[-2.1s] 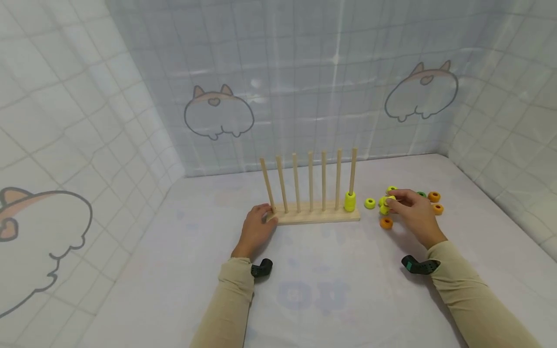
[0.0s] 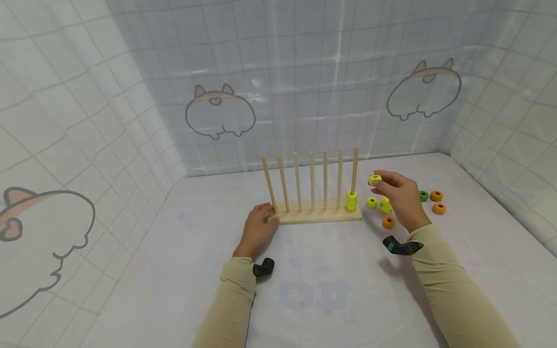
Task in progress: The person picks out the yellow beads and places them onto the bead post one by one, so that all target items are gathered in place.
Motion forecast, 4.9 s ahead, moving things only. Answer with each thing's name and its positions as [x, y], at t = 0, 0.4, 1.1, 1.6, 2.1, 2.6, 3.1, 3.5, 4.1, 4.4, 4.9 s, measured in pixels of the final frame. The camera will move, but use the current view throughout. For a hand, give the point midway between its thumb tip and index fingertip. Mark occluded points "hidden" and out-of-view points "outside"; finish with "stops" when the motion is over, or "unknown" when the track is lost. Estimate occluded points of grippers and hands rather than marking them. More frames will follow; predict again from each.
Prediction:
yellow bead: [374, 180] [372, 178] [371, 175] [371, 171] [371, 169] [369, 165] [367, 160] [366, 156] [365, 155] [365, 153] [365, 150]
right hand: [368, 176] [366, 174] [364, 171] [364, 167] [364, 166] [362, 161] [361, 154] [361, 152] [358, 150] [359, 148] [358, 145]

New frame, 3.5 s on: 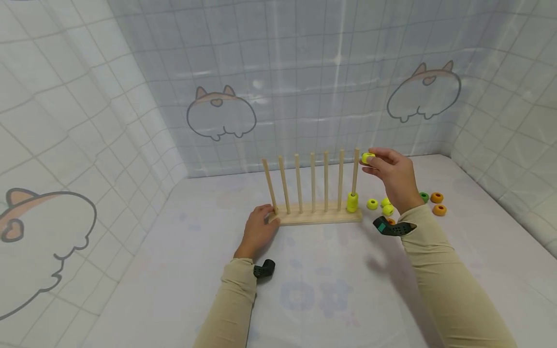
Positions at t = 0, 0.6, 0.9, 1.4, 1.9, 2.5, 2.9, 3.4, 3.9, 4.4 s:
yellow bead: [367, 158] [365, 156] [366, 154] [366, 151] [365, 146] [362, 142] [360, 141] stops
right hand: [362, 153] [359, 151] [360, 149] [359, 146] [358, 140] [355, 136] [354, 135] [352, 137] stops

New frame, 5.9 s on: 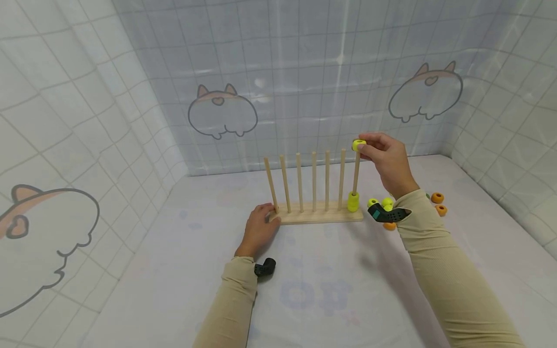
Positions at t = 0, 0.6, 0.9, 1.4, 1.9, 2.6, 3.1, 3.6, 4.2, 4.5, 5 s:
yellow bead: [359, 145] [359, 147] [359, 148] [355, 191] stops
right hand: [351, 141] [352, 142] [352, 143] [357, 143] [368, 161] [378, 179] [384, 186] [390, 192] [391, 196] [391, 200] [388, 204]

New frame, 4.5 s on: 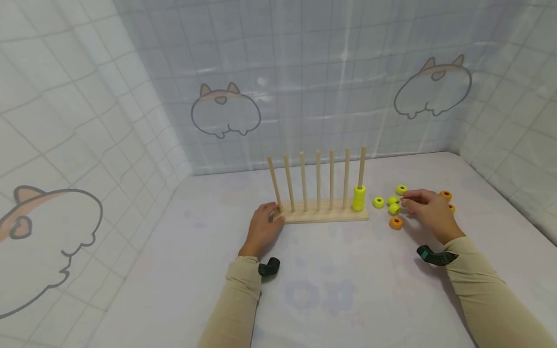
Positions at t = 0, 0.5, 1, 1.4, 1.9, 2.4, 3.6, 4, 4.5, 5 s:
right hand: [397, 199] [394, 202] [390, 205] [390, 208] [389, 209] [390, 205] [394, 199] [392, 199] stops

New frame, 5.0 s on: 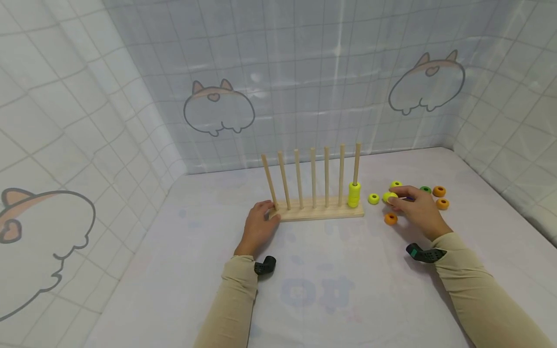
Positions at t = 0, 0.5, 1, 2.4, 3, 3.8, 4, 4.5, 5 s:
yellow bead: [392, 198] [390, 197] [390, 196] [390, 193] [389, 191] [383, 182] [382, 181] [383, 173] [382, 167]
right hand: [384, 195] [382, 195] [382, 193] [384, 189] [382, 188] [377, 177] [375, 175] [374, 169] [374, 162]

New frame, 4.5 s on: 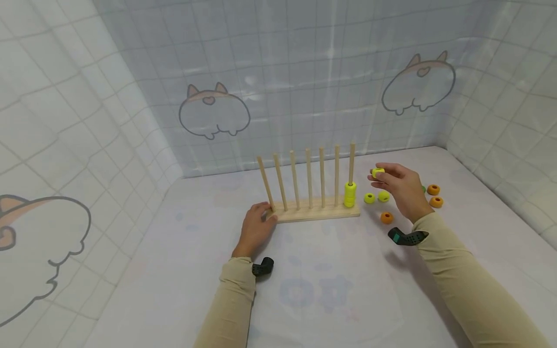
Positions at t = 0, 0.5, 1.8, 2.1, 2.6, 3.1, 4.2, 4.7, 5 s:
yellow bead: [378, 173] [377, 167] [367, 145] [365, 143] [362, 138] [358, 138] [352, 140] stops
right hand: [369, 169] [368, 162] [361, 140] [359, 138] [356, 133] [351, 133] [346, 137] stops

